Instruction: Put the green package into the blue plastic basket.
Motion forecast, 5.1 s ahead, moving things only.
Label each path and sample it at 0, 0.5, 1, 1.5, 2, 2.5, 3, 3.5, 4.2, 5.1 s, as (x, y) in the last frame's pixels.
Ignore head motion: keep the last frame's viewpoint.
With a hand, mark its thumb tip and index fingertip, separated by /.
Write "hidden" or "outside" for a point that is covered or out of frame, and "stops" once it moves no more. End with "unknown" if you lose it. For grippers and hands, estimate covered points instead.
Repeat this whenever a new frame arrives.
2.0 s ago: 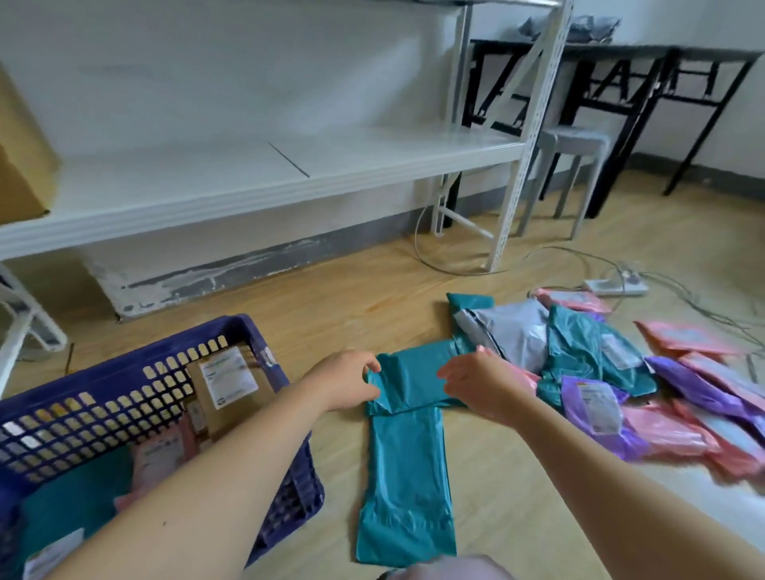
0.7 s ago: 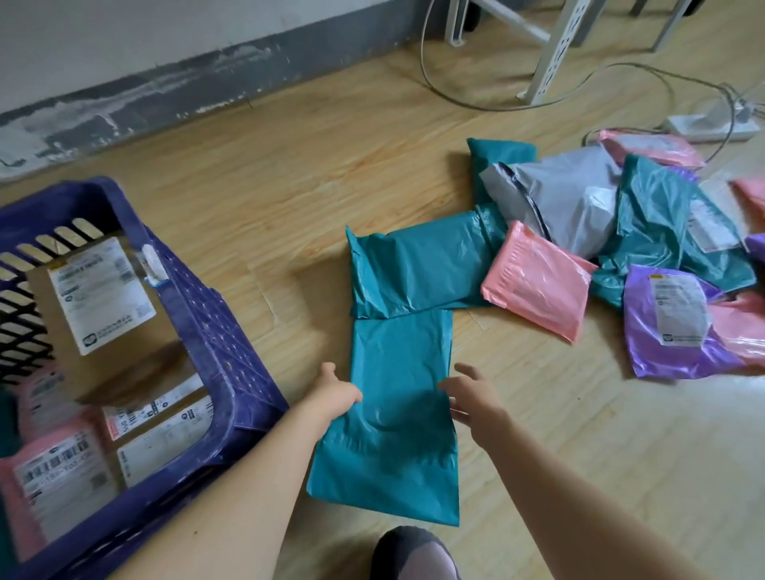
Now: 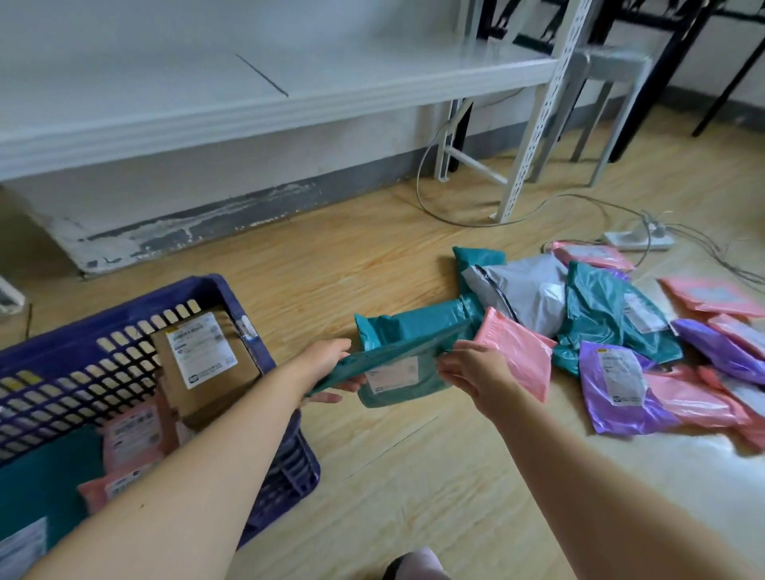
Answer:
green package with yellow-marked label: (388, 366) (343, 303) (166, 262) (39, 307) (8, 435) (34, 534) (47, 543) (54, 541) (55, 498) (55, 498)
left hand: (347, 341)/(365, 366) (223, 304)/(256, 322) (158, 347)/(146, 322) (2, 394)/(8, 370) outside outside outside outside/(51, 513) (34, 512)/(44, 478) (301, 325)/(310, 309)
right hand: (443, 369)/(436, 356) (395, 278)/(389, 268) (233, 221)/(220, 209) (69, 288)/(67, 266) (45, 448)/(44, 432) (55, 531)/(65, 507) (76, 505)/(75, 497) (90, 556)/(50, 530) (94, 471)/(74, 454) (329, 320)/(310, 320)

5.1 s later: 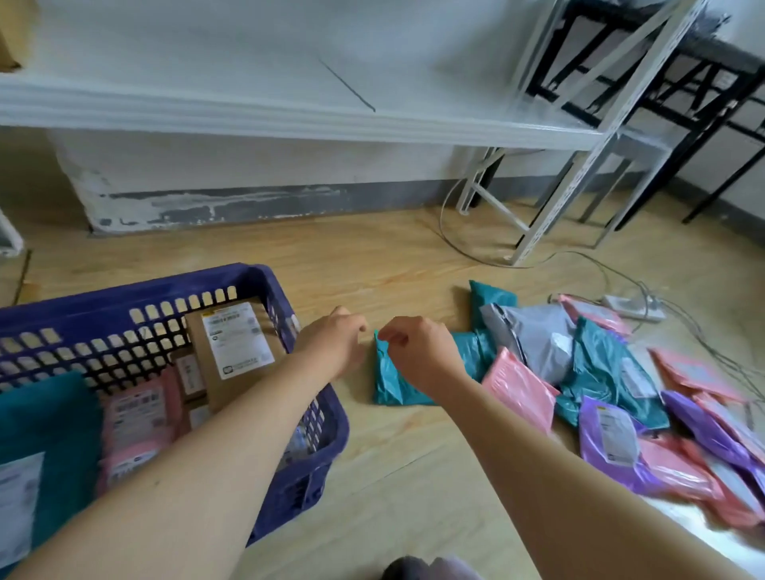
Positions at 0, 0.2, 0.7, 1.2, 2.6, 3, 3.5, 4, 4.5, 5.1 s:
green package with white barcode label: (430, 367) (430, 367) (430, 367) (435, 370) (412, 262) (398, 213) (400, 216) (258, 243) (147, 326) (125, 467)
left hand: (362, 339)/(368, 323) (389, 341)/(393, 324) (376, 358)/(387, 341) (364, 357)/(369, 343) (401, 299)/(391, 351) (399, 277)/(401, 294) (363, 263)/(358, 255) (199, 243)/(197, 235) (57, 310)/(69, 301) (69, 464)/(73, 471)
right hand: (400, 340)/(376, 336) (429, 345)/(409, 342) (409, 380)/(398, 367) (378, 395)/(372, 384) (479, 232)/(465, 210) (470, 213)/(479, 201) (503, 217)/(534, 198) (365, 280)/(383, 247) (207, 330)/(222, 333) (172, 457)/(180, 464)

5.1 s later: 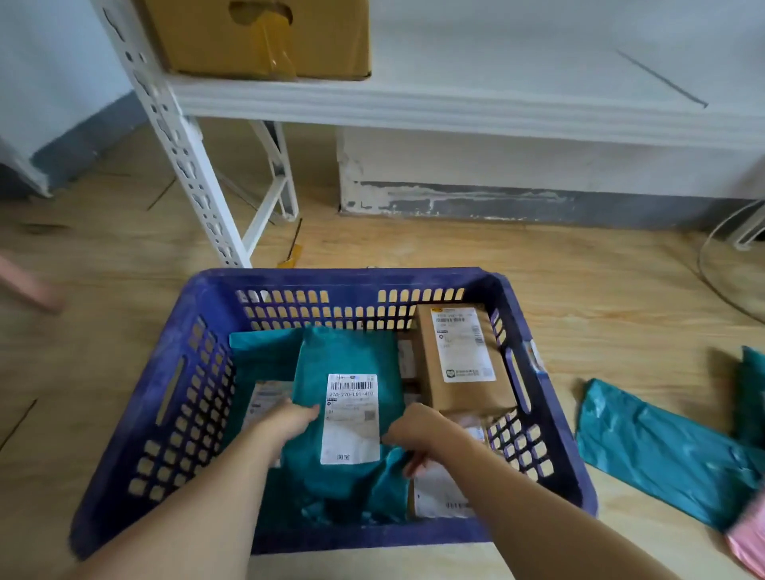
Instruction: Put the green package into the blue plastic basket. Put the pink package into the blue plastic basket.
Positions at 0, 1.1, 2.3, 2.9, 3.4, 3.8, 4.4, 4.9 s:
green package with white barcode label: (349, 425) (342, 433) (348, 431) (360, 411) stops
left hand: (318, 406)/(316, 411) (323, 487)/(297, 490) (324, 510)/(332, 415) (402, 333)/(406, 314) (639, 370)/(644, 357) outside (727, 485)/(742, 461) (701, 505)/(708, 483)
right hand: (390, 437)/(396, 448) (372, 469)/(367, 404) (359, 451)/(356, 431) (472, 394)/(450, 385) (718, 459)/(686, 443) outside outside (732, 557)/(715, 523)

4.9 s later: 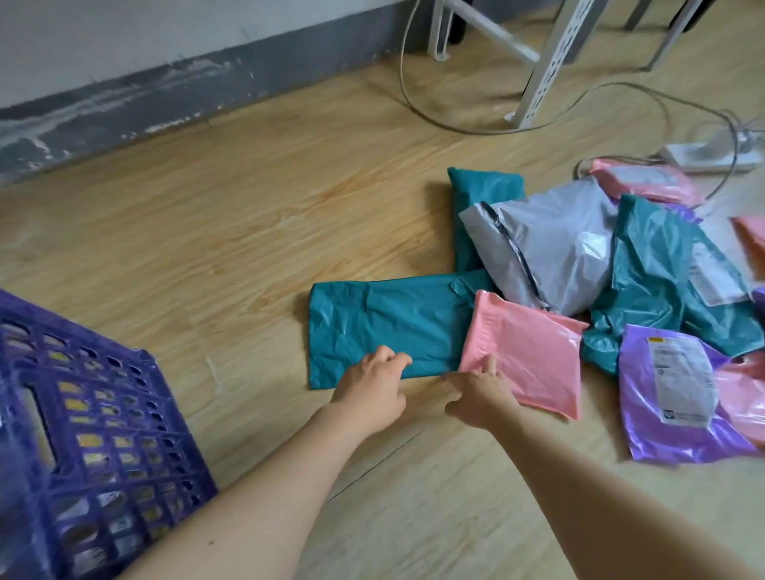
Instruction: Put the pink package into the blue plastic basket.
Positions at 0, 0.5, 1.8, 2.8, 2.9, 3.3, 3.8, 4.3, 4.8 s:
pink package: (526, 353) (523, 353) (516, 367) (293, 485) (221, 549) outside outside outside outside
left hand: (402, 385)/(412, 351) (400, 385)/(409, 353) (392, 384)/(402, 358) (190, 472)/(135, 180) (93, 524)/(65, 253) unknown
right hand: (452, 406)/(444, 373) (464, 420)/(462, 385) (470, 371)/(459, 371) (328, 350)/(250, 327) unknown

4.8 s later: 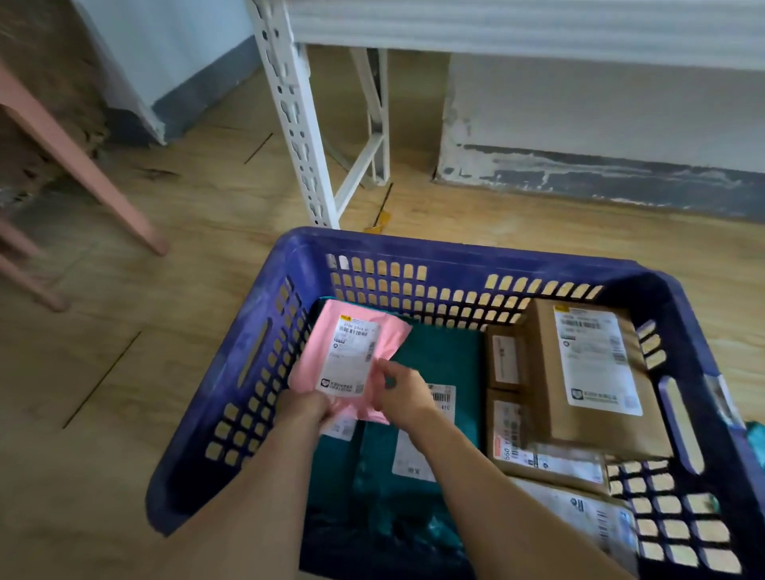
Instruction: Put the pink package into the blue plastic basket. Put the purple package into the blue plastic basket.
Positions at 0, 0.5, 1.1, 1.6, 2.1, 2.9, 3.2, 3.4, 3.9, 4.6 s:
left hand: (337, 411)/(322, 408) (356, 414)/(365, 369) (407, 358)/(408, 292) (638, 353)/(650, 295) outside unknown
right hand: (378, 378)/(362, 375) (386, 416)/(370, 367) (465, 373)/(442, 331) (723, 383)/(677, 334) outside unknown

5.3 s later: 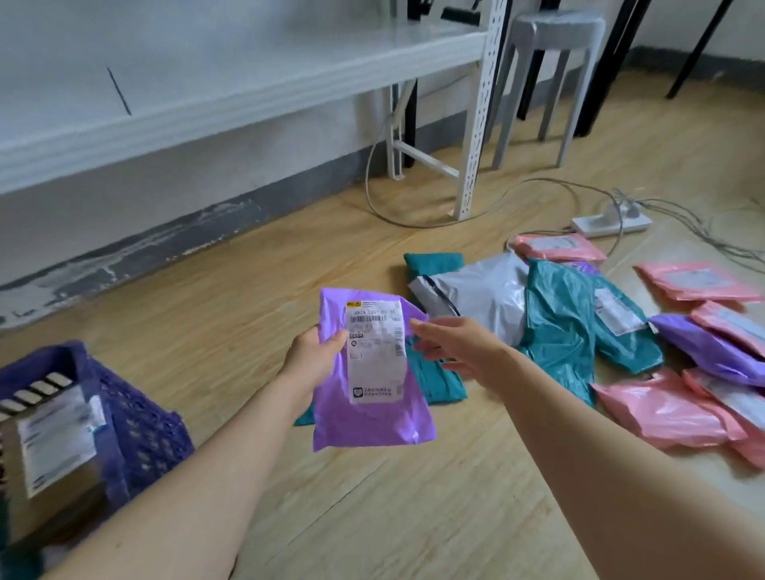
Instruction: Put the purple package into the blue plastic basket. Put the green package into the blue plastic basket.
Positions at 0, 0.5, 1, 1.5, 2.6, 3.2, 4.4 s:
purple package: (373, 368) (200, 397) outside outside outside stops
left hand: (345, 330)/(349, 335) (147, 348)/(152, 374) outside outside outside outside (249, 403)/(257, 362)
right hand: (407, 324)/(411, 333) (250, 306)/(251, 325) (34, 397)/(25, 428) outside outside outside (297, 388)/(288, 362)

